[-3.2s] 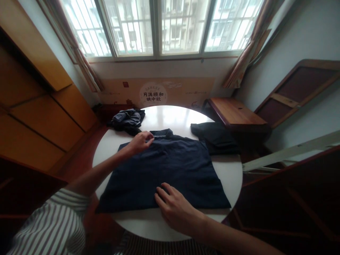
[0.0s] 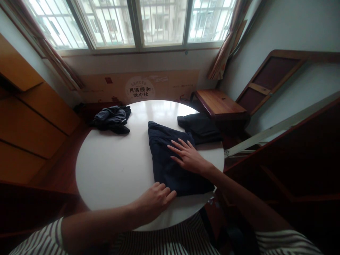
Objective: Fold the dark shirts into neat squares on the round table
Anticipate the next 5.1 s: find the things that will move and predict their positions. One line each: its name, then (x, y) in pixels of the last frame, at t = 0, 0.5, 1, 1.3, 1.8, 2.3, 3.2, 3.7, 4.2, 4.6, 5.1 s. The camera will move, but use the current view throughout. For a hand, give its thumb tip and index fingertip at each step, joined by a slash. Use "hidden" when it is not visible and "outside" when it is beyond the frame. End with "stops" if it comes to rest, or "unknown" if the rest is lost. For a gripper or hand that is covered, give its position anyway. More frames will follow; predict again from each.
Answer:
navy blue collared shirt: (177, 161) (178, 162) (174, 160) (171, 157) (171, 156) (170, 154) (170, 155) (158, 139) (155, 136) stops
left hand: (167, 200)/(171, 199) (157, 197)/(165, 198) (152, 193)/(163, 184) (151, 189)/(154, 187) (162, 183)/(169, 176) (168, 185)/(176, 177) (152, 130)/(143, 128) (143, 120)/(137, 116) (139, 162)/(136, 166) (142, 165)/(141, 167) (143, 162)/(149, 156)
right hand: (173, 157)/(168, 147) (158, 147)/(152, 139) (150, 138)/(147, 131) (153, 136)/(151, 130) (184, 147)/(185, 136) (185, 152)/(185, 143) (180, 191)/(170, 177) (174, 157)/(163, 156) (152, 138)/(149, 139) (138, 134)/(135, 129) (142, 130)/(141, 123)

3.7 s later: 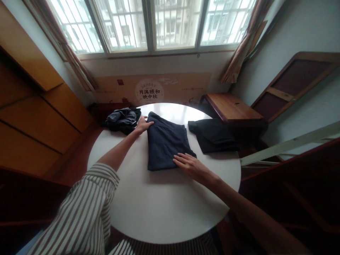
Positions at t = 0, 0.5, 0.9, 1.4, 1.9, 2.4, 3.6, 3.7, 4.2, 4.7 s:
navy blue collared shirt: (167, 143) (165, 140) (166, 140) (166, 140) (168, 140) (169, 143) (169, 141) (169, 141) (170, 140) (168, 136)
left hand: (153, 122)/(147, 118) (148, 166)/(144, 170) (150, 169)/(149, 171) (152, 167)/(158, 160) (160, 150)/(156, 157) (164, 125)/(165, 120) (155, 133)/(151, 132) (157, 132)/(154, 132) (155, 134)/(153, 126) (148, 131)/(145, 111)
right hand: (184, 164)/(172, 161) (162, 142)/(159, 143) (148, 136)/(144, 131) (151, 133)/(150, 125) (160, 127)/(160, 121) (166, 129)/(167, 123) (175, 133)/(181, 131) (175, 133)/(181, 131) (179, 128)/(182, 123) (191, 130)/(193, 108)

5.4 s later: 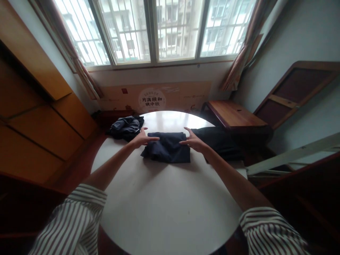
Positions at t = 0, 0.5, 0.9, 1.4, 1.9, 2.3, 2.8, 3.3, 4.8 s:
navy blue collared shirt: (168, 147) (166, 141) (167, 142) (166, 142) (169, 164) (169, 165) (171, 166) (170, 165) (162, 173)
left hand: (158, 139)/(149, 129) (157, 127)/(154, 126) (155, 136)/(148, 130) (156, 134)/(155, 130) (152, 178)/(160, 173) (168, 162)/(170, 155) (151, 158)/(151, 149) (146, 180)/(155, 171) (156, 148)/(152, 151)
right hand: (179, 143)/(184, 128) (178, 132)/(182, 125) (179, 136)/(181, 127) (180, 135)/(176, 130) (199, 175)/(181, 168) (173, 167)/(168, 155) (180, 155)/(178, 147) (169, 186)/(160, 174) (166, 206)/(157, 184)

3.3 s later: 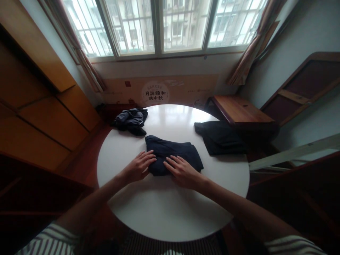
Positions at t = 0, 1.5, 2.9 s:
navy blue collared shirt: (173, 156) (165, 163) (167, 164)
left hand: (149, 169)/(158, 161) (160, 140)/(156, 143) (150, 146)/(154, 141)
right hand: (171, 175)/(162, 164) (168, 192)/(159, 173) (156, 141)/(152, 141)

